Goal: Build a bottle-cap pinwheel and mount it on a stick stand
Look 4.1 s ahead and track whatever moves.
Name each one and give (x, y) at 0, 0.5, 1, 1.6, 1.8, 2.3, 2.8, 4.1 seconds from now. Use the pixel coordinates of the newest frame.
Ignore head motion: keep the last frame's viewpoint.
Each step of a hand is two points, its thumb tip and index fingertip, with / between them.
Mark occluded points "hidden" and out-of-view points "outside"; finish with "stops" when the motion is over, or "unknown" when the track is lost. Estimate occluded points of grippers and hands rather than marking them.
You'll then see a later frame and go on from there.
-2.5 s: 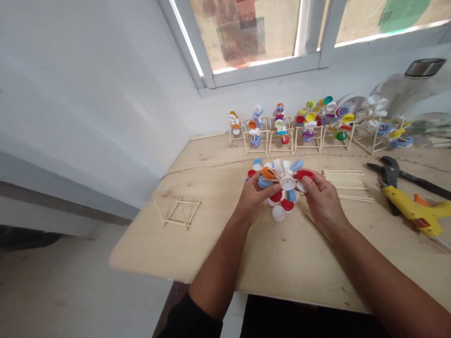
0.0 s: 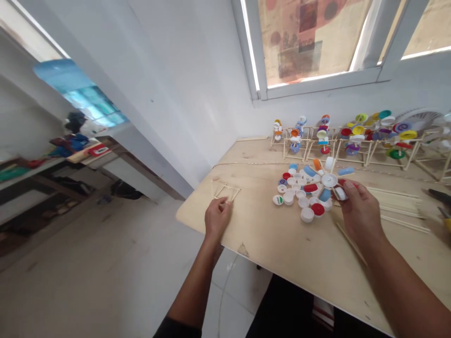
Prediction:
bottle-cap pinwheel: (328, 181) (329, 180) (330, 180) (344, 175) (354, 174) (352, 175) (345, 177) (314, 181)
wooden stick stand: (225, 192) (234, 186) (265, 181) (270, 183) (270, 183) (270, 183) (266, 180) (263, 175)
left hand: (229, 204)/(228, 201) (247, 191)/(245, 194) (273, 186)/(273, 191) (276, 192)/(277, 194) (299, 210)/(301, 213) (278, 196)/(280, 196) (266, 190)/(269, 191) (315, 188)/(313, 180)
right hand: (345, 181)/(341, 182) (346, 181)/(340, 182) (346, 181)/(341, 182) (364, 178)/(355, 180) (375, 177)/(366, 179) (372, 178)/(361, 180) (364, 178)/(354, 180) (328, 189)/(324, 180)

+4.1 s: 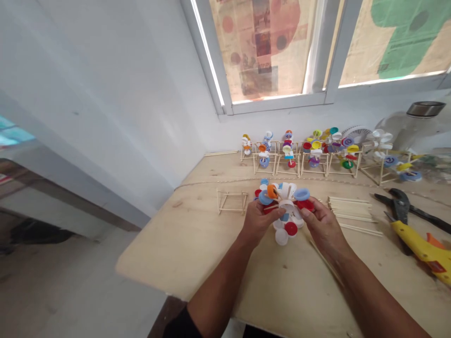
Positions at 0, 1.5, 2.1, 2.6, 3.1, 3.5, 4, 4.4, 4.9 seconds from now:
left hand: (287, 211)/(284, 200) (290, 215)/(281, 197) (284, 209)/(272, 187) (280, 204)/(270, 186) (279, 202)/(276, 194) (274, 198)/(275, 192) (274, 199)/(273, 189) (288, 208)/(283, 201) (290, 213)/(286, 207)
right hand: (299, 209)/(295, 198) (307, 203)/(306, 191) (303, 206)/(301, 194) (305, 203)/(299, 196) stops

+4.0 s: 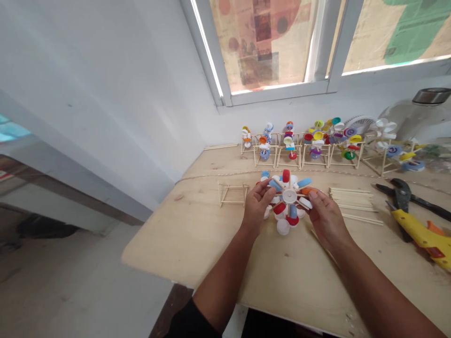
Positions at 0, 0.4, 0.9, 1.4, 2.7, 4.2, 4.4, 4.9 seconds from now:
bottle-cap pinwheel: (290, 195) (288, 195) (290, 198) (280, 194) (289, 193) stops
left hand: (276, 189)/(274, 180) (290, 198)/(285, 191) (292, 203)/(287, 197) (278, 192)/(273, 184) (289, 202)/(286, 193) (292, 203)/(285, 194) (291, 201)/(284, 193) (287, 201)/(284, 196)
right hand: (309, 191)/(301, 190) (308, 193)/(299, 191) (308, 191)/(301, 189) (298, 199)/(292, 195) (308, 192)/(302, 188) stops

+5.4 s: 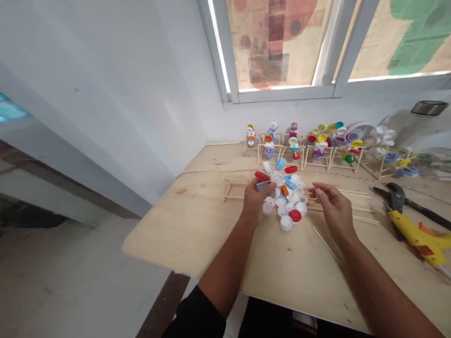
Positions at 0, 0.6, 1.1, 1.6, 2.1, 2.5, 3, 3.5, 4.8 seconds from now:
bottle-cap pinwheel: (278, 178) (278, 178) (278, 177) (280, 179) (283, 182) (284, 184) (289, 185) (286, 184) (296, 192)
wooden skewer axle: (326, 245) (325, 243) (330, 230) (298, 200) (293, 191) (296, 191) (303, 191) (299, 191) (291, 191)
left hand: (277, 184)/(271, 179) (278, 184)/(273, 180) (279, 185)/(273, 180) (282, 187)/(275, 183) (284, 189)/(276, 184) (287, 194)/(280, 186) (291, 195)/(284, 187) (289, 194)/(280, 185) (274, 182)/(275, 178)
right hand: (314, 189)/(313, 185) (328, 244)/(334, 248) (331, 234)/(333, 239) (297, 198)/(298, 203) (293, 193)/(294, 197) (294, 194)/(290, 194) (297, 192)/(295, 194) (297, 195)/(294, 191) (299, 197)/(299, 200)

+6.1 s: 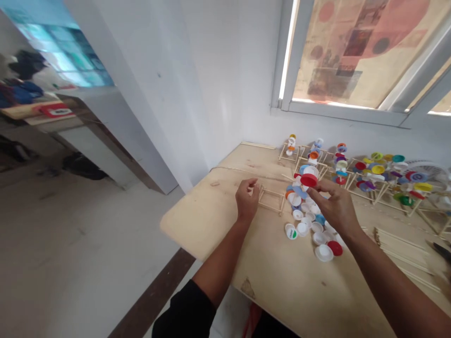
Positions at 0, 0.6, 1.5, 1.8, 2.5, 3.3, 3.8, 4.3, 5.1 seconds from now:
bottle-cap pinwheel: (305, 186) (277, 189) (280, 190) stops
wooden skewer axle: (300, 184) (273, 187) (276, 188) (276, 189) stops
left hand: (257, 186)/(257, 180) (261, 190)/(262, 183) (261, 190)/(266, 185) (262, 190)/(267, 185) (262, 191)/(267, 185) (262, 193)/(265, 186) stops
right hand: (307, 189)/(307, 194) (283, 188)/(281, 191) (288, 193)/(284, 194) (287, 194)/(283, 195) (288, 195)/(284, 196) (290, 195)/(286, 196) (291, 196)/(286, 196) (289, 195)/(285, 193) (317, 221)/(309, 217)

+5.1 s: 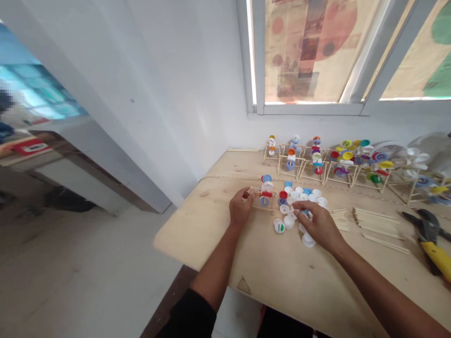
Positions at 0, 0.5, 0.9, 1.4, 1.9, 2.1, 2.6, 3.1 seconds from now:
bottle-cap pinwheel: (266, 191) (266, 191) (266, 191) (266, 191) (266, 178) (266, 170) (263, 158) (264, 156)
wooden stick stand: (264, 200) (264, 200) (264, 200) (262, 200) (262, 187) (262, 179) (261, 167) (261, 166)
wooden skewer axle: (264, 191) (264, 191) (264, 191) (263, 191) (263, 179) (263, 172) (261, 159) (262, 157)
left hand: (251, 196)/(249, 189) (250, 202)/(248, 196) (250, 202)/(251, 202) (249, 203)/(252, 203) (249, 192)/(251, 193) (249, 185)/(251, 185) (250, 171)/(252, 171) (251, 169)/(252, 169)
right hand: (296, 210)/(291, 209) (299, 223)/(293, 220) (278, 213)/(271, 208) (275, 210)/(270, 206) (274, 197)/(270, 194) (273, 188)/(269, 185) (269, 173)/(266, 171) (268, 171)/(266, 169)

